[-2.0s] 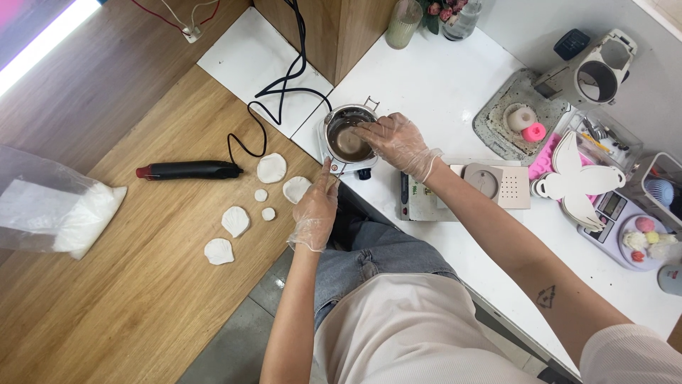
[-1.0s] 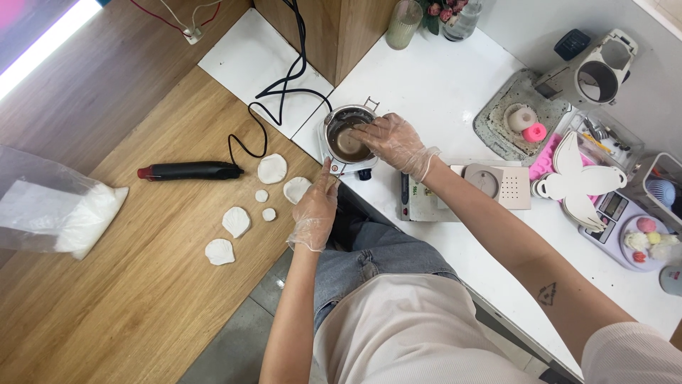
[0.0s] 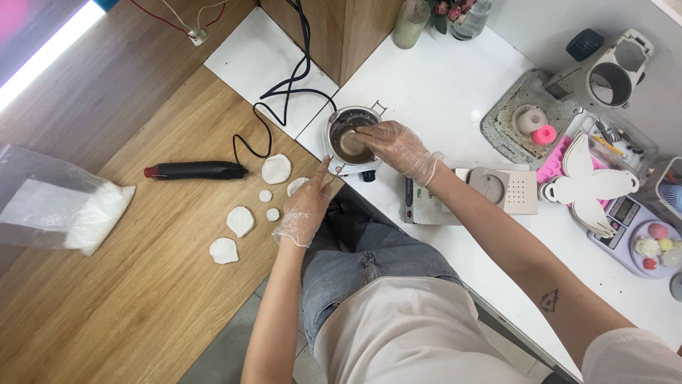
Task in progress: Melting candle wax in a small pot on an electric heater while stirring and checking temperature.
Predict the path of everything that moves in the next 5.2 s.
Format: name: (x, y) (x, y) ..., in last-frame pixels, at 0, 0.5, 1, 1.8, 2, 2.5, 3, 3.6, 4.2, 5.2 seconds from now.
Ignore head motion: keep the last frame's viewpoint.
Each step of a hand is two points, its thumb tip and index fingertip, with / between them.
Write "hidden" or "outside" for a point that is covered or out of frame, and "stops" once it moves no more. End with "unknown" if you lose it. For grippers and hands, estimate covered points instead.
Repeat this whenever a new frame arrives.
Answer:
right hand: (372, 147)/(355, 136) (368, 143)/(360, 131) (367, 138)/(361, 130) (365, 142)/(360, 133) (364, 141)/(359, 133) (364, 142)/(359, 135) (366, 138)/(359, 131) (362, 137)/(356, 131) (363, 140)/(356, 133) (380, 144)/(369, 129)

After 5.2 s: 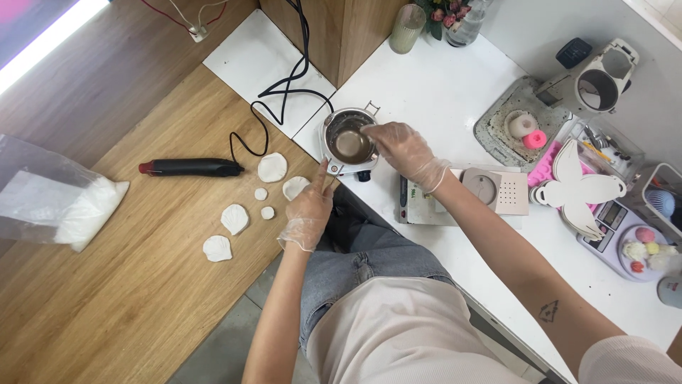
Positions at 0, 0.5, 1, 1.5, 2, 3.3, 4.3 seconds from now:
left hand: (331, 191)/(326, 159) (335, 190)/(326, 159) (336, 190)/(327, 159) (336, 191)/(327, 159) (336, 190)/(328, 159) (339, 189)/(328, 160) (345, 191)/(332, 163)
right hand: (376, 143)/(365, 128) (368, 148)/(352, 134) (371, 147)/(355, 131) (371, 151)/(356, 134) (373, 149)/(360, 130) stops

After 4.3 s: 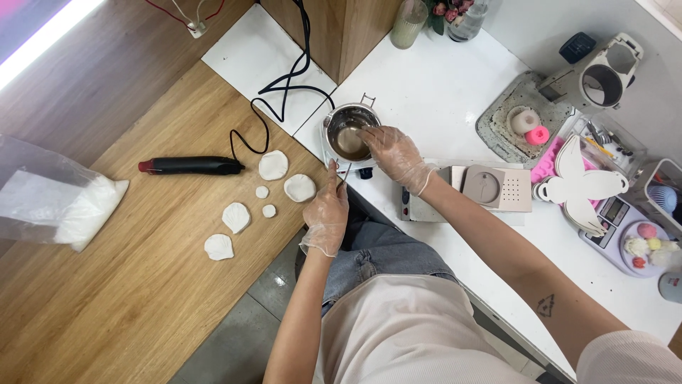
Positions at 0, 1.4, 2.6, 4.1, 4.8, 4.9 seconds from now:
left hand: (344, 188)/(331, 160) (348, 189)/(329, 161) (356, 180)/(377, 186) stops

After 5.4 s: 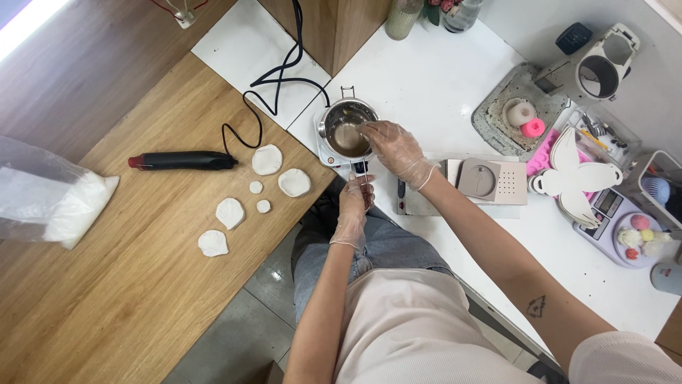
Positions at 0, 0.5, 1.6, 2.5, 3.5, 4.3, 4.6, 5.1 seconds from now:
left hand: (351, 173)/(374, 179) (346, 172)/(367, 182) (340, 172)/(358, 190) (349, 175)/(372, 188) stops
right hand: (371, 141)/(362, 125) (364, 141)/(356, 127) (362, 131)/(356, 122) (382, 142)/(372, 126) (366, 130)/(353, 118) (365, 137)/(351, 123) stops

